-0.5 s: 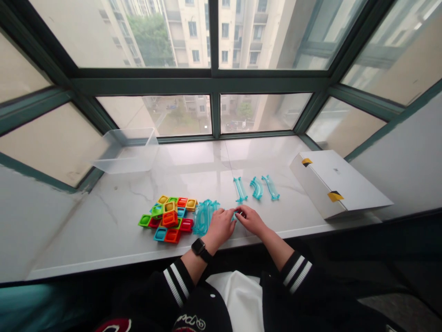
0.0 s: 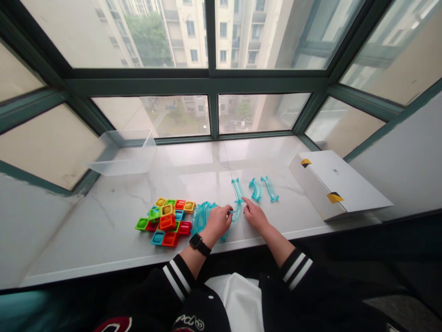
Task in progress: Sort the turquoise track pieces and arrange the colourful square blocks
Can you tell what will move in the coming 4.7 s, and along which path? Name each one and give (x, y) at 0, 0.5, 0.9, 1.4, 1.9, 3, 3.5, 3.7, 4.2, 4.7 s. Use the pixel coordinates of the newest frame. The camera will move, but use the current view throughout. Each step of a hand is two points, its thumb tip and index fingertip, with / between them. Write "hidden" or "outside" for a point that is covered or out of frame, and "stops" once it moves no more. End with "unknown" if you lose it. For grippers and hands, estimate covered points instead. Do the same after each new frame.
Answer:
curved turquoise track piece: (236, 213) (225, 212) (211, 214) (213, 217) (216, 218) (216, 218) (216, 218) (216, 218) (216, 218) (226, 224)
left hand: (231, 214)/(234, 211) (215, 218)/(217, 215) (197, 223)/(198, 219) (199, 226)/(200, 221) (202, 227)/(203, 222) (204, 227)/(204, 222) (204, 228)/(204, 223) (205, 227)/(205, 223) (209, 229)/(208, 225) (217, 234)/(218, 229)
right hand: (246, 208)/(241, 198) (243, 209)/(240, 200) (242, 207)/(239, 199) (237, 211)/(236, 199) (238, 210)/(236, 198) (258, 209)/(254, 202) (257, 208)/(254, 199) (256, 208)/(253, 198) (244, 217)/(240, 214) (231, 224)/(228, 225)

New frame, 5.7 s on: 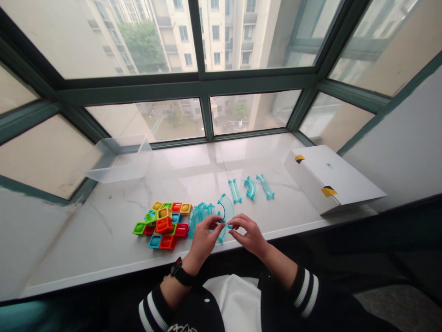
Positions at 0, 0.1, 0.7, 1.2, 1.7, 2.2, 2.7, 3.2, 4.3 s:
curved turquoise track piece: (228, 207) (232, 203) (252, 187) stops
left hand: (225, 224)/(223, 222) (229, 218)/(229, 216) (248, 206)/(248, 195) (249, 199)/(247, 190) (249, 198)/(248, 190) (249, 199)/(247, 190) (246, 196)/(243, 188) (204, 216)/(204, 208) (201, 242)/(202, 238)
right hand: (231, 230)/(228, 225) (236, 224)/(233, 221) (256, 202)/(252, 199) (256, 195)/(252, 193) (255, 195)/(251, 193) (255, 195)/(251, 193) (255, 196)/(252, 191) (254, 211)/(252, 213) (225, 232)/(221, 223)

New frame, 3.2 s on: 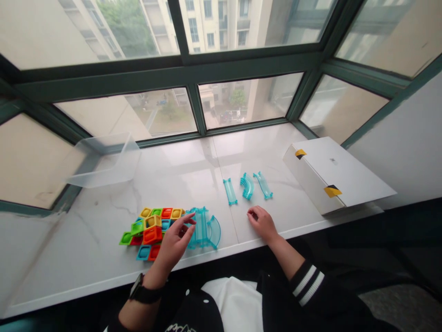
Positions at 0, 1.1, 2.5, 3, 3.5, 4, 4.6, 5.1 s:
long wavy turquoise track piece: hidden (190, 232) (189, 230) (189, 230) (195, 230) (202, 227) (217, 229) (220, 232)
left hand: (194, 227)/(195, 215) (194, 251)/(196, 245) (184, 247)/(188, 244) (183, 244)/(184, 244) (186, 246)/(189, 242) (196, 248)/(199, 243) (207, 252)/(211, 247) (209, 255)/(214, 249)
right hand: (250, 214)/(249, 215) (220, 239)/(215, 230) (215, 240)/(208, 230) (214, 241)/(208, 230) (215, 241)/(208, 230) (217, 236)/(212, 223) (218, 222)/(216, 225) (220, 219)/(219, 227)

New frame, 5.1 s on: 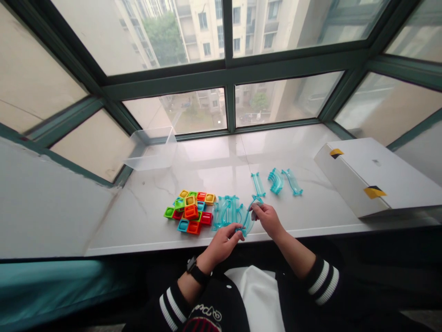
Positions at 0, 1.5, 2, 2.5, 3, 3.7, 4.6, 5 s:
long wavy turquoise track piece: (249, 217) (258, 183) (300, 174) (292, 177) (292, 179) (296, 174) (237, 238) (238, 226)
left hand: (242, 233)/(244, 230) (256, 209)/(254, 201) (230, 214)/(231, 210) (227, 216)/(228, 212) (228, 217)/(229, 213) (228, 217)/(229, 214) (234, 224)/(243, 229) (234, 219)/(236, 210)
right hand: (252, 203)/(250, 212) (268, 203)/(272, 192) (303, 185)/(308, 179) (294, 186)/(299, 181) (295, 187)/(299, 182) (298, 183)/(303, 180) (262, 229)/(246, 217) (254, 215)/(247, 204)

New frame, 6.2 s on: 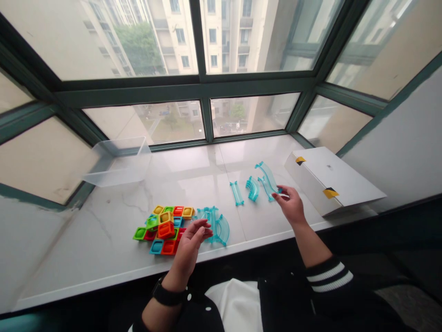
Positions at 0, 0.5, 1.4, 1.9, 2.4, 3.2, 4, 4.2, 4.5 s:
left hand: (204, 227)/(205, 222) (204, 229)/(206, 224) (206, 230)/(207, 225) (205, 231)/(206, 225) (204, 230)/(206, 225) (198, 235)/(196, 223) (205, 234)/(204, 237) (208, 233)/(208, 235) (220, 242)/(223, 241)
right hand: (273, 193)/(277, 188) (267, 188)/(274, 188) (266, 192)/(273, 189) (267, 196)/(273, 190) (267, 196)/(273, 190) (240, 218)/(237, 218) (230, 231)/(225, 226) (231, 229)/(227, 226) (231, 225)/(226, 227)

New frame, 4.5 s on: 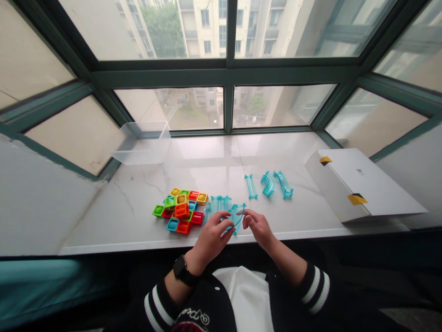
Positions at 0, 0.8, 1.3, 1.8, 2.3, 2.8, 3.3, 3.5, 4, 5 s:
curved turquoise track piece: (236, 217) (235, 216) (236, 215) (252, 203) (268, 186) (273, 180) (270, 180) stops
left hand: (233, 229)/(235, 228) (231, 224)/(236, 221) (232, 214)/(234, 213) (249, 209)/(248, 208) (266, 194)/(263, 193) (268, 192)/(268, 185) stops
right hand: (245, 215)/(238, 216) (241, 212)/(239, 215) (240, 215)/(238, 207) (259, 211)/(262, 199) (268, 203)/(267, 200) (276, 192)/(274, 190) stops

